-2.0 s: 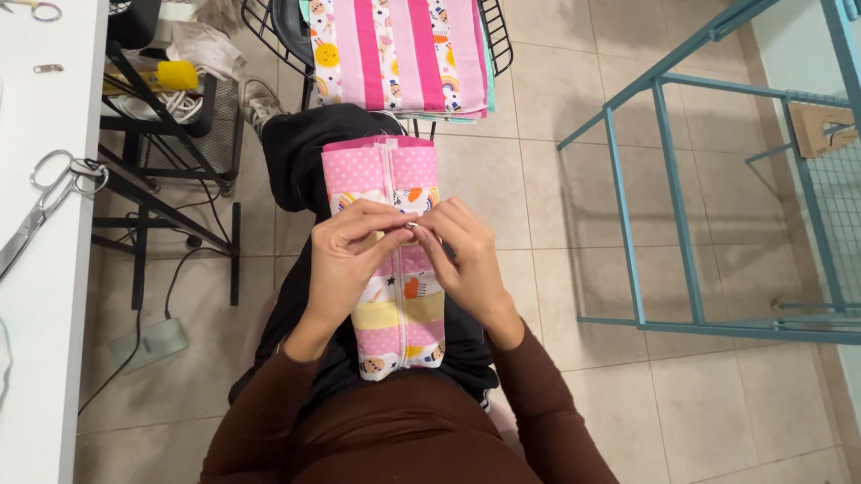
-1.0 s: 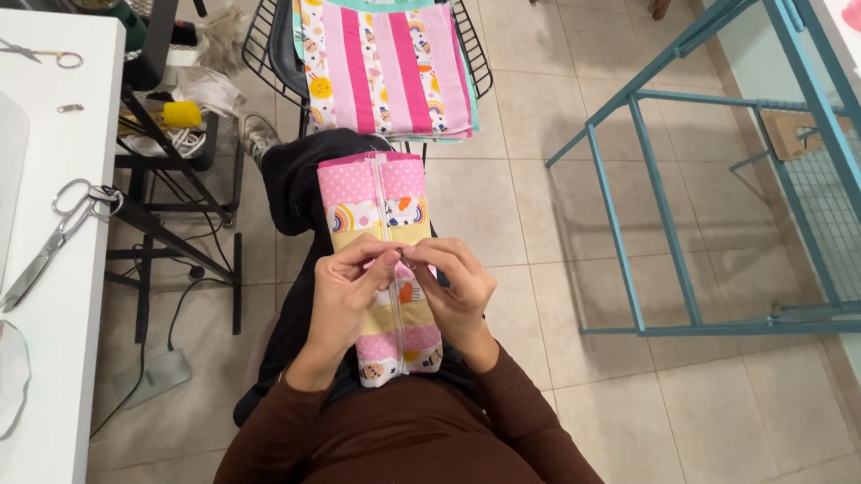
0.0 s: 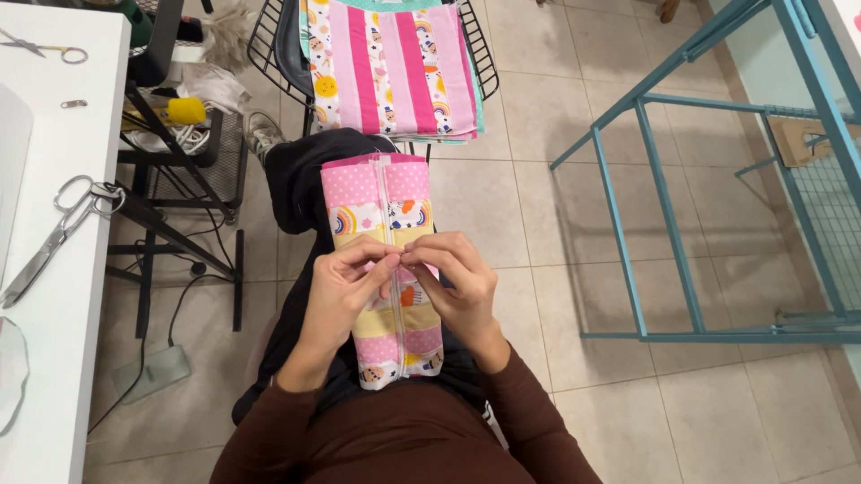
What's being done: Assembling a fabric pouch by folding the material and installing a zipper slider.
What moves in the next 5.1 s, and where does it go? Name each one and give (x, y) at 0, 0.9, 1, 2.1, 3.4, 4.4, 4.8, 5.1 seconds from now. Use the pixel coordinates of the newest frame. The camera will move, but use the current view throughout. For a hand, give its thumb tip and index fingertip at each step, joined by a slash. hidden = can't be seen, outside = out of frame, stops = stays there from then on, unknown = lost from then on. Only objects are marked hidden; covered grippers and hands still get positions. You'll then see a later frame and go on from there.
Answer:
small metal zipper slider: (402, 253) (395, 190) (395, 189) (408, 189) (431, 191) (437, 196) (437, 204) (435, 207)
left hand: (397, 258)/(402, 254) (382, 199)/(377, 188) (384, 200)/(379, 193) (398, 200)/(398, 197) (412, 212)/(408, 209) (423, 218)/(416, 218) stops
right hand: (408, 256)/(405, 257) (399, 193)/(399, 190) (399, 193)/(400, 191) (408, 189)/(418, 189) (425, 195)/(436, 185) (427, 203)/(445, 196) (433, 207)/(448, 202) (432, 208)/(445, 206)

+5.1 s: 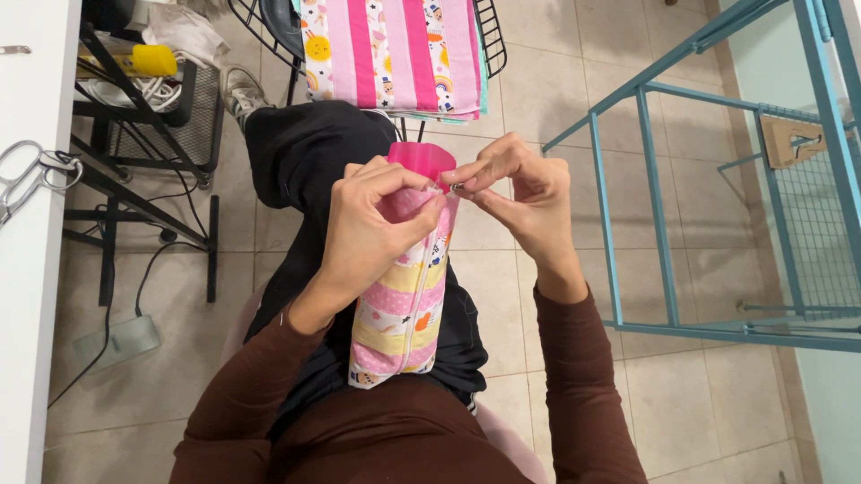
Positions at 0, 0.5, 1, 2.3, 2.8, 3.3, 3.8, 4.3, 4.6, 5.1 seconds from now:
pink patchwork fabric pouch: (406, 266) (406, 266) (405, 267) (409, 264) (411, 266) (393, 257) stops
small metal zipper slider: (456, 188) (453, 188) (457, 193) (454, 190) (450, 196) (448, 208) (434, 212) (435, 195) (415, 164) (425, 166)
left hand: (443, 201)/(435, 200) (444, 201)/(436, 198) (445, 201)/(439, 200) (444, 197)/(440, 196) (444, 199)/(443, 198) (446, 211)/(447, 197) (439, 222)/(435, 215) (395, 167)/(382, 138) (395, 169)/(389, 160) (416, 177)/(405, 183)
right hand: (453, 188)/(469, 188) (451, 191)/(463, 189) (455, 190)/(469, 197) (460, 185)/(464, 189) (457, 195)/(463, 195) (457, 207)/(461, 205) (446, 214)/(442, 213) (439, 188)/(439, 189) (425, 165)/(425, 162) (439, 164)/(434, 162)

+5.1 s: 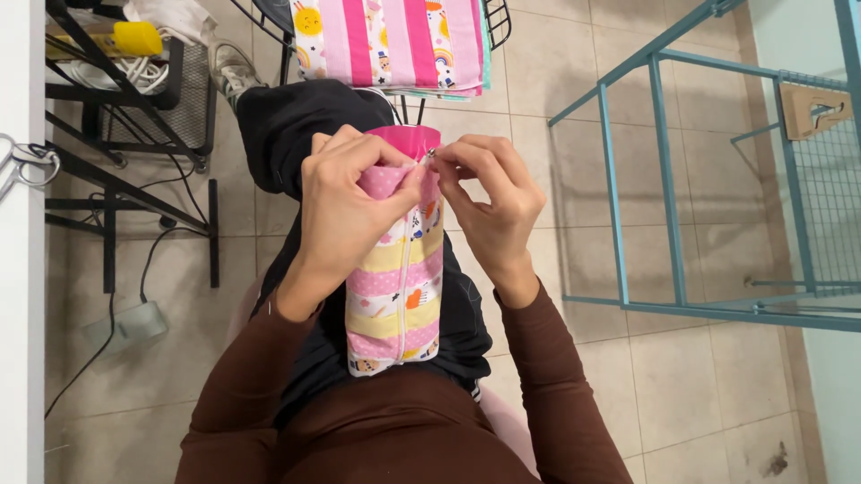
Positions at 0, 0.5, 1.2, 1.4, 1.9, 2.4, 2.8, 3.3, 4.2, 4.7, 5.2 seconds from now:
pink patchwork fabric pouch: (397, 253) (401, 253) (398, 254) (398, 255) (395, 255) (394, 255) (396, 254) (397, 254) (415, 246) stops
small metal zipper slider: (430, 156) (429, 161) (430, 161) (433, 160) (434, 159) (431, 162) (428, 164) (429, 165) (436, 162) (437, 172) (435, 172)
right hand: (445, 153)/(440, 152) (453, 153)/(441, 161) (455, 154)/(440, 164) (458, 152)/(443, 163) (454, 154)/(442, 161) (455, 156)/(442, 165) (451, 159)/(439, 167) (453, 159)/(442, 165) (444, 159)/(450, 156) (448, 167)/(447, 170) (455, 165)/(442, 177)

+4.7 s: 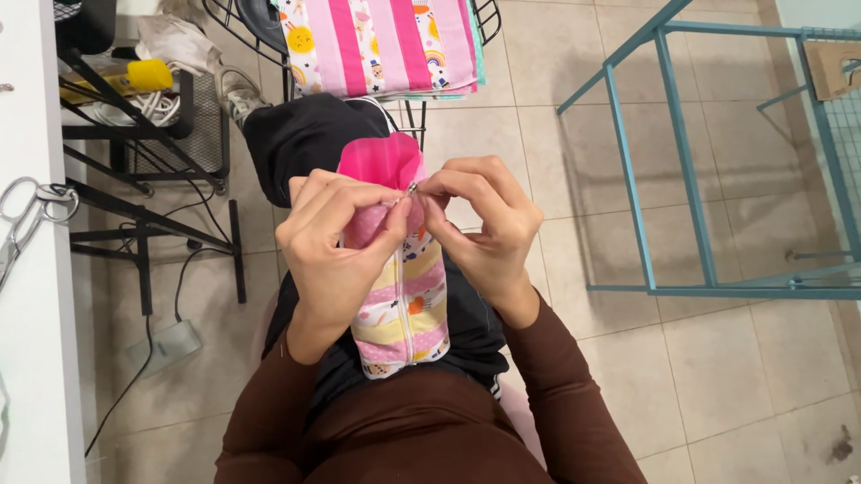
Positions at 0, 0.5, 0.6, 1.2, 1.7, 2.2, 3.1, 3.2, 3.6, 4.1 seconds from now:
pink patchwork fabric pouch: (398, 262) (396, 263) (396, 263) (384, 258) (384, 258) (380, 268) stops
small metal zipper slider: (413, 188) (411, 188) (406, 190) (400, 190) (363, 169) (365, 153) (369, 158) (370, 158) (375, 162) (374, 166)
left hand: (400, 194)/(399, 202) (395, 192)/(399, 199) (392, 191)/(398, 196) (397, 191)/(398, 181) (360, 165)/(358, 161) (364, 157)/(361, 151) (370, 161)/(368, 162) (369, 161)/(368, 161) (374, 164)/(370, 163) (378, 169)/(373, 164)
right hand: (424, 182)/(422, 186) (430, 180)/(417, 193) (430, 183)/(415, 196) (424, 183)/(405, 188) (384, 151)/(385, 131) (373, 170)/(374, 168) (376, 177)/(381, 181) (376, 178)/(379, 181) (377, 175)/(382, 179) (376, 170)/(379, 176)

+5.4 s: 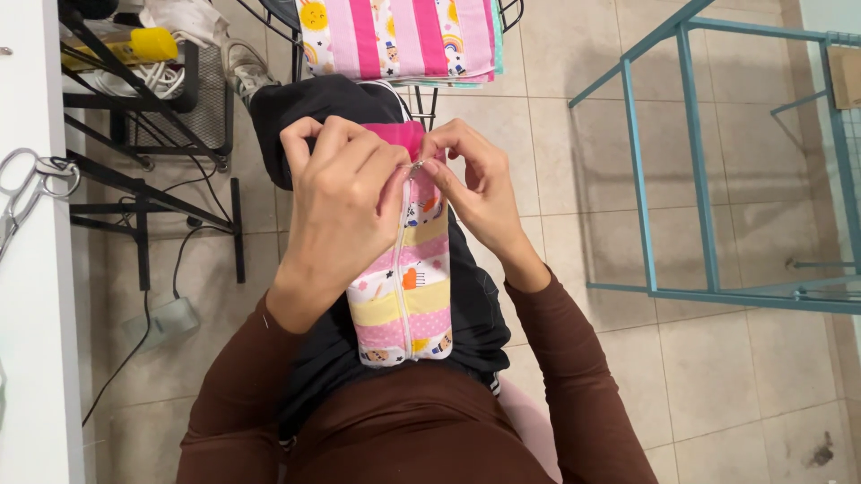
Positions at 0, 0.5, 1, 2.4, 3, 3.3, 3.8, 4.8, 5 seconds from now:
small metal zipper slider: (416, 165) (418, 169) (414, 170) (422, 192) (422, 195) (421, 196) (416, 194) stops
left hand: (405, 161)/(403, 171) (407, 163)/(404, 173) (407, 166)/(403, 173) (410, 185)/(407, 186) (407, 187)/(407, 196) stops
right hand: (418, 159)/(419, 162) (426, 162)/(419, 165) (424, 166)/(421, 169) (427, 179)/(428, 181) (428, 185)/(429, 186) (426, 183)/(425, 186) (422, 176)/(415, 185) stops

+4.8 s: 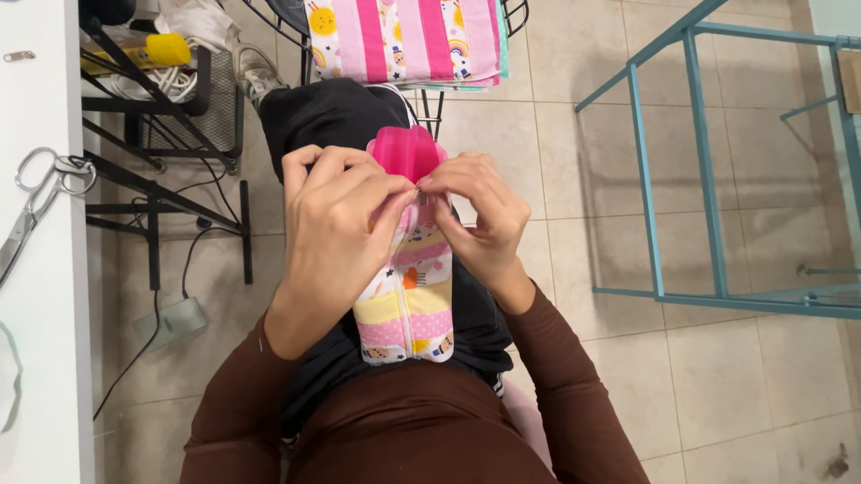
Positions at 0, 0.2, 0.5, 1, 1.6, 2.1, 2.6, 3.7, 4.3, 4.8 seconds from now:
small metal zipper slider: (421, 195) (418, 195) (419, 192) (430, 192) (429, 194) (427, 207) (424, 206) (429, 212) stops
left hand: (414, 186)/(410, 195) (411, 186)/(409, 194) (411, 186)/(411, 189) (419, 191)/(419, 191) (418, 195)/(417, 192) (416, 203)/(417, 205) (415, 201)/(415, 205) (413, 209)/(414, 213) stops
right hand: (430, 182)/(421, 187) (430, 180)/(419, 189) (431, 184)/(424, 180) (442, 186)/(449, 167) (434, 188)/(437, 182) (433, 195)/(435, 197) (431, 197)/(429, 201) (434, 199)/(432, 202) (434, 206)/(432, 209) (437, 208)/(430, 212)

